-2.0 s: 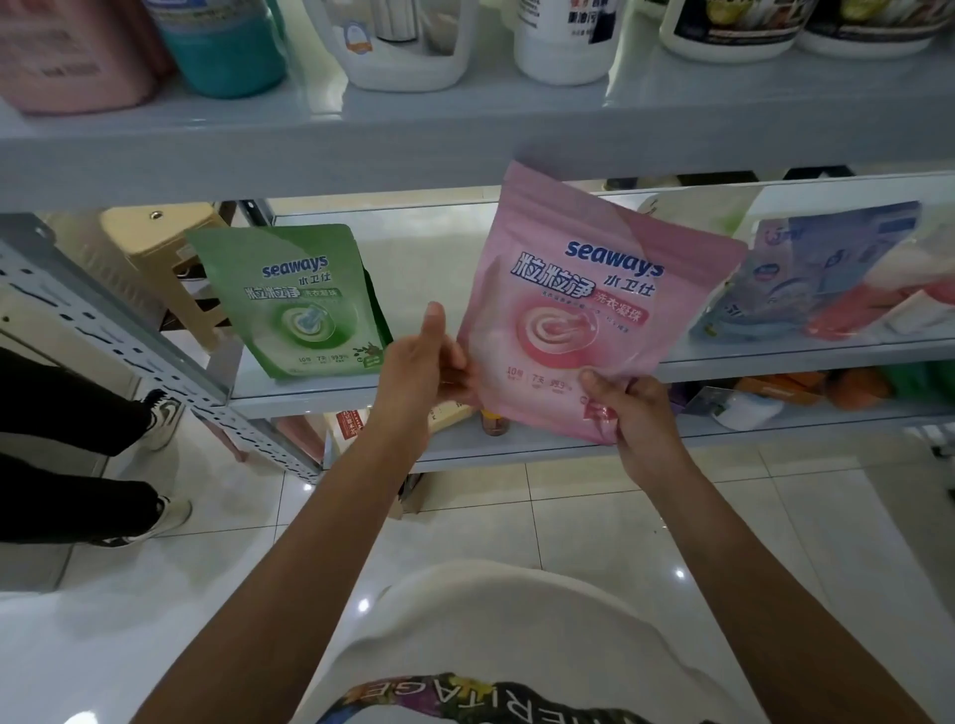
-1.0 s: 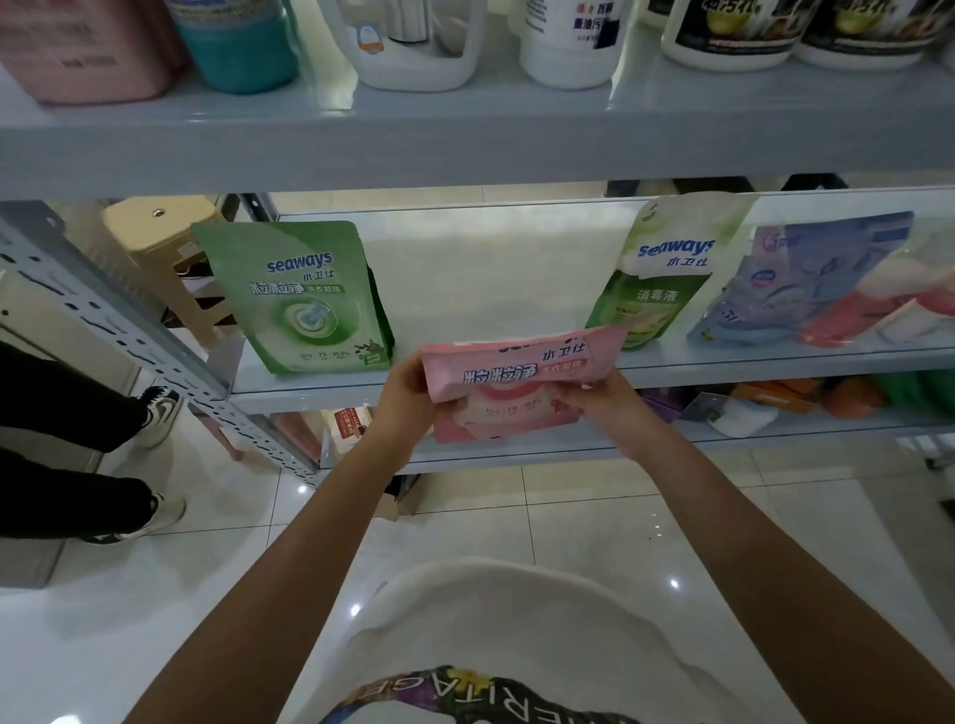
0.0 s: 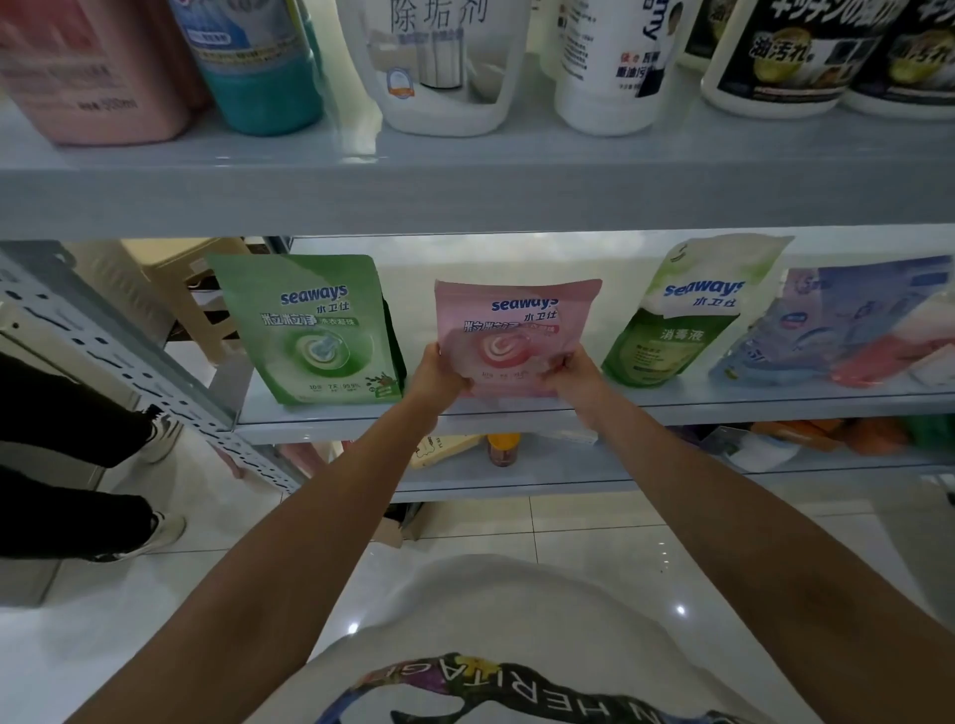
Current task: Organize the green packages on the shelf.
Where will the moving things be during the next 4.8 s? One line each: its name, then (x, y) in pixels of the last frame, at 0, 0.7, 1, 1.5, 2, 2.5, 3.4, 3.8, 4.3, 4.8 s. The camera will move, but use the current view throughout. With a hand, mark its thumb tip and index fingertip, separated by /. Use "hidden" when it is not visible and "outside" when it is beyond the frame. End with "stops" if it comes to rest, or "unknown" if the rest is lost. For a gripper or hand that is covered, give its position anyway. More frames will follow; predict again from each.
green and white Seaways pouch: (689, 309) (689, 309) (689, 309) (687, 310) (717, 375) (779, 445) (761, 395) (798, 400) (753, 364) (787, 379)
left hand: (472, 387)/(457, 354) (478, 458)/(450, 406) (549, 463)/(542, 403) (604, 464)/(600, 394) (715, 379)/(674, 364) (718, 413)/(711, 422) (725, 412)/(713, 400) (740, 367)/(765, 366) (781, 336)/(741, 373) (815, 389)/(786, 357)
right hand: (541, 375)/(534, 350) (648, 426)/(658, 398) (666, 387)/(693, 354) (653, 365)/(663, 338) (687, 436)/(672, 399) (783, 495)/(746, 469) (737, 467)/(745, 461) (813, 466)/(747, 441) (773, 430)/(760, 374) (767, 459)/(741, 411)

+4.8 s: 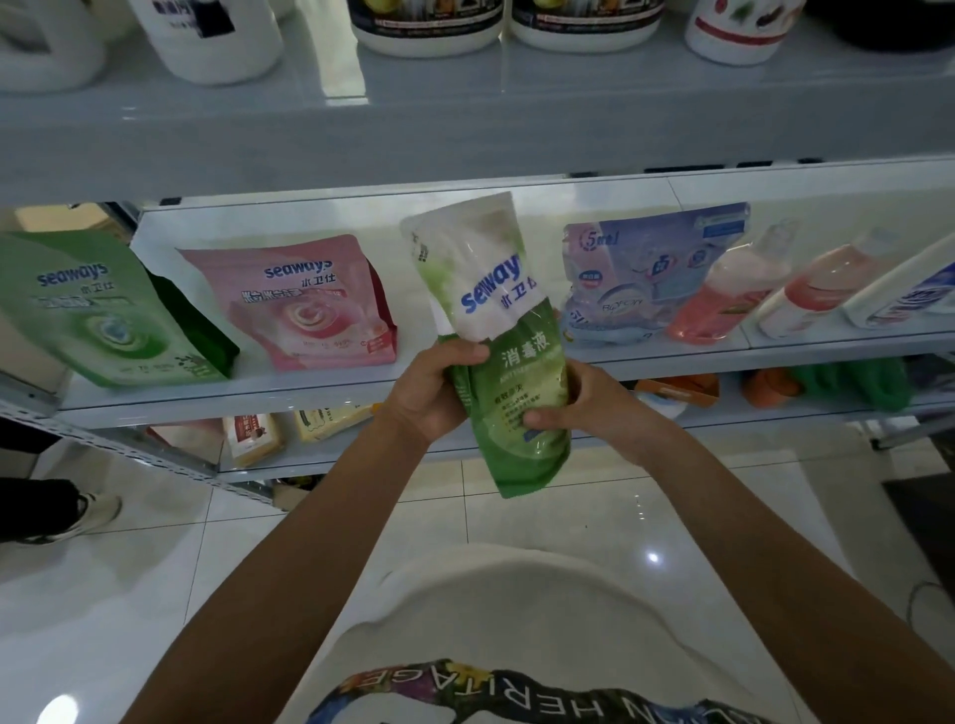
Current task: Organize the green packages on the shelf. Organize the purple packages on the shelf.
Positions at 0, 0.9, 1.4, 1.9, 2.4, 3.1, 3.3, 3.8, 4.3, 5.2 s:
green and white Seaways pouch: (497, 343) (476, 282) stops
purple laundry pod pouch: (645, 275) (645, 275) (645, 275) (645, 275) (631, 276) (679, 358) (685, 371) (703, 397) (716, 390) (731, 393)
left hand: (504, 354)/(529, 319) (469, 280)/(452, 260) (460, 268)/(452, 259) (459, 273)/(451, 264) (576, 348)/(517, 308) (667, 376)/(630, 334) (665, 347)/(636, 341) (683, 390)/(667, 402) (654, 344)/(580, 321) (687, 416)/(639, 388)
right hand: (518, 424)/(512, 376) (491, 324)/(499, 294) (481, 329)/(494, 293) (598, 378)/(632, 342) (640, 325)/(669, 282) (704, 355)/(705, 334) (736, 412)/(697, 371) (724, 394)/(712, 386) (743, 373)/(718, 381) (749, 402)/(738, 372)

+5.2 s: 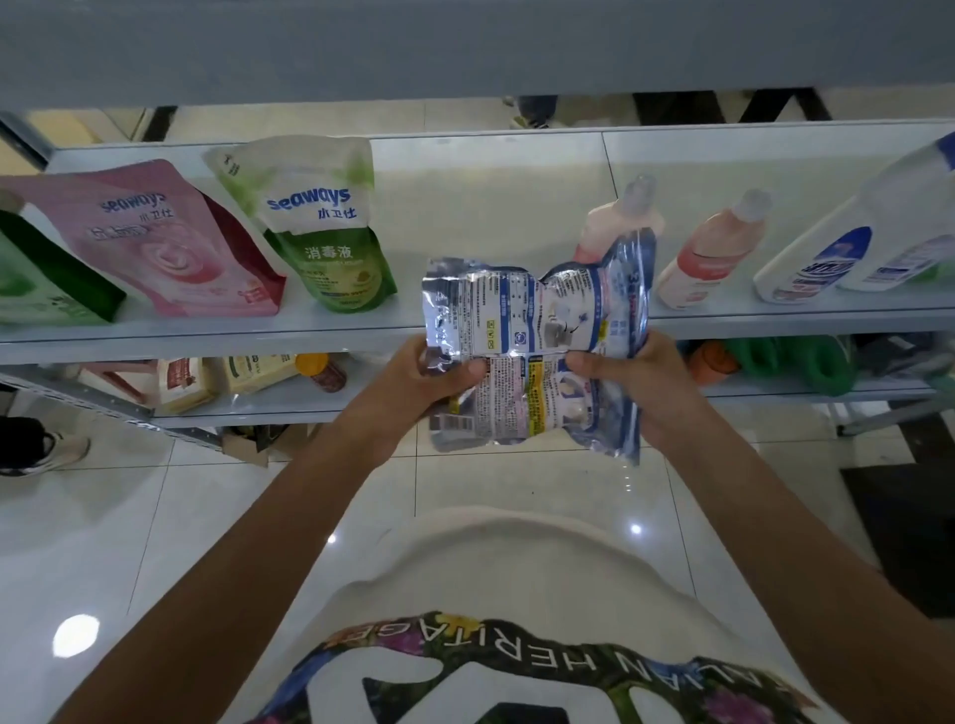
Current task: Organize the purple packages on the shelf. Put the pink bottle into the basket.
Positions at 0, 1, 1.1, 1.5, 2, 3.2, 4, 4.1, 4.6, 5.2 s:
purple laundry pod pouch: (537, 355) (540, 290) (532, 293) (492, 294) (502, 263) (463, 204) (449, 191) stops
wide clear bottle of pink liquid: (616, 231) (616, 231) (616, 231) (616, 231) (616, 231) (616, 231) (609, 255) (606, 264) (608, 354) (549, 374)
white bottle cap: (637, 194) (637, 194) (637, 194) (637, 194) (637, 194) (637, 194) (632, 198) (628, 207) (629, 306) (590, 298)
left hand: (487, 376)/(472, 347) (575, 336)/(510, 287) (585, 298)/(531, 276) (450, 270)/(454, 254) (489, 331)/(454, 275) (457, 302)/(432, 281) (409, 382)/(408, 317) (408, 382)/(409, 317) (436, 390)/(416, 320) (582, 318)/(596, 277)
right hand: (562, 367)/(568, 335) (547, 350)/(553, 339) (522, 372)/(522, 346) (529, 349)/(549, 266) (528, 343)/(535, 282) (513, 302)/(518, 295) (577, 270)/(624, 243) (574, 289)/(608, 264) (586, 378)/(599, 358) (527, 406)/(550, 352)

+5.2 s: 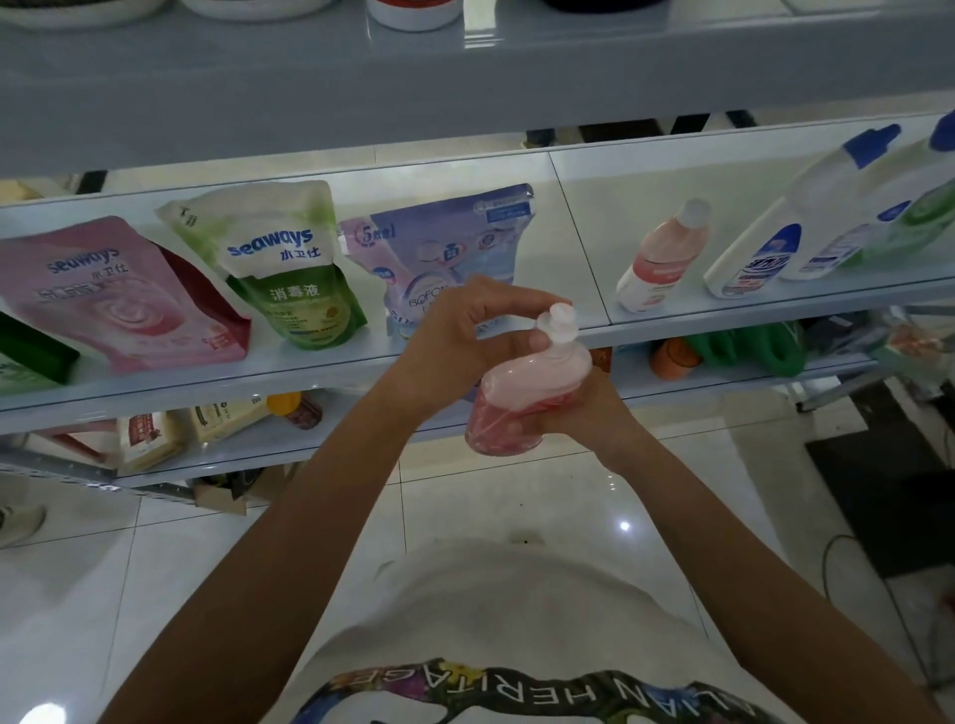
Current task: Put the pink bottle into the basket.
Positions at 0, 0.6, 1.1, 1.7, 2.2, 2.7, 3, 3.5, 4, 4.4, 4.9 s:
wide clear bottle of pink liquid: (527, 391) (524, 391) (544, 382) (543, 361) (552, 341) (552, 340) (556, 335) (576, 329) (612, 332) (618, 336) (610, 329)
white bottle cap: (560, 322) (557, 320) (567, 314) (574, 291) (571, 260) (571, 255) (562, 245) (585, 243) (578, 183) (595, 231) (627, 289)
left hand: (553, 337)/(562, 297) (542, 310)/(560, 270) (584, 310)/(564, 297) (566, 303)/(566, 263) (563, 296)/(543, 192) (594, 305)/(555, 172) (589, 270)/(559, 191) (581, 279)/(568, 201) (564, 214)/(541, 153) (572, 263)/(564, 199) (604, 313)/(605, 226)
right hand: (508, 424)/(525, 369) (500, 415)/(524, 365) (497, 403)/(538, 358) (502, 387)/(547, 331) (506, 367)/(545, 321) (504, 369)/(546, 318) (507, 358)/(556, 311) (524, 350)/(572, 309) (546, 354)/(597, 325) (552, 351)/(609, 323) (545, 351)/(600, 313)

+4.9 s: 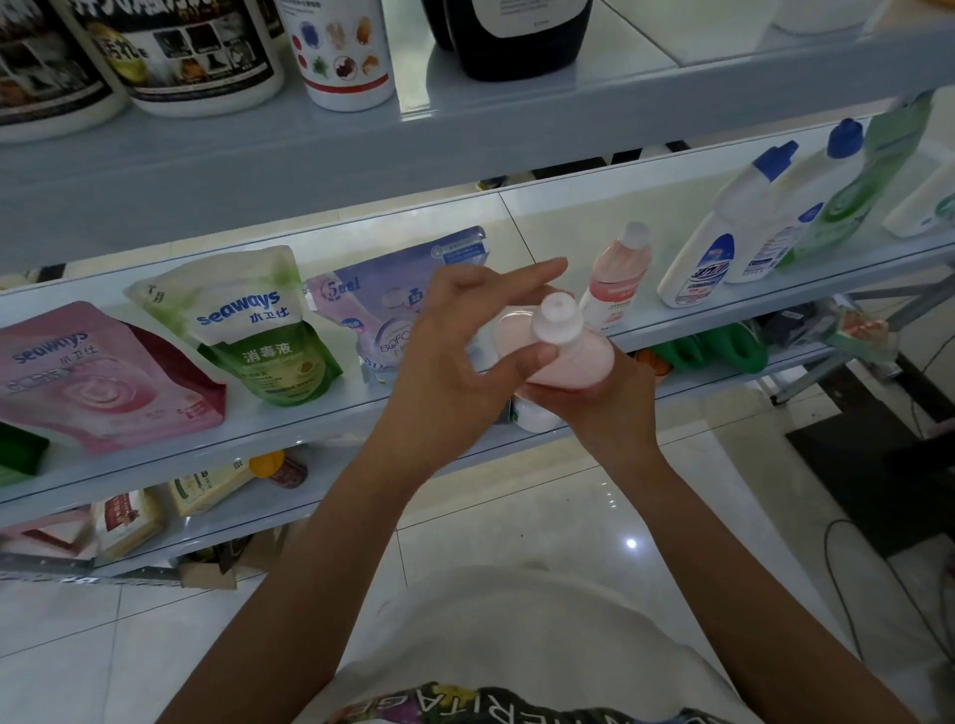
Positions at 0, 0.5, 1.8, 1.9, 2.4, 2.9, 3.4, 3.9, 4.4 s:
wide clear bottle of pink liquid: (558, 352) (549, 345) (780, 427) (891, 439) outside outside outside outside outside
white bottle cap: (558, 318) (551, 312) (829, 376) (936, 392) outside outside outside outside outside
left hand: (557, 338)/(546, 260) (583, 337)/(516, 205) (833, 384)/(799, 221) (951, 430)/outside outside outside outside outside outside
right hand: (513, 379)/(560, 337) (504, 380)/(550, 343) (684, 445)/(743, 417) (753, 451)/(826, 429) outside outside outside outside outside

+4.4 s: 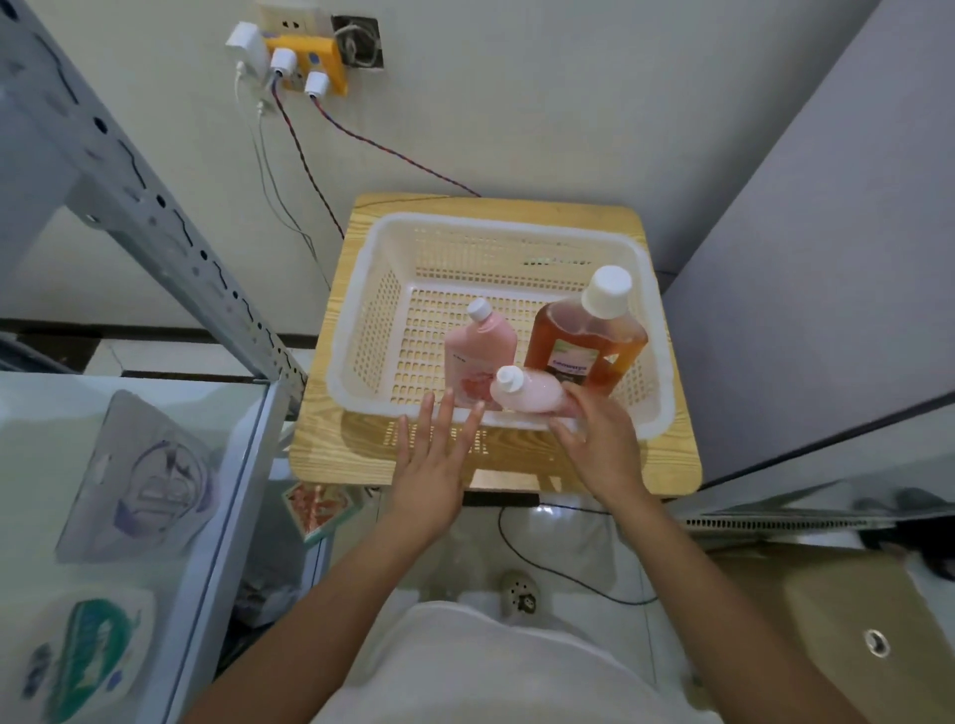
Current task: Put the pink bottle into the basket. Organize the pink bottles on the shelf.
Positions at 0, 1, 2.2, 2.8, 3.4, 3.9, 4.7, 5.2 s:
wide clear bottle of pink liquid: (534, 396) (586, 518) hidden hidden hidden hidden hidden hidden
left hand: (454, 474)/(470, 398) outside unknown
right hand: (548, 418)/(561, 382) outside/(417, 706) unknown

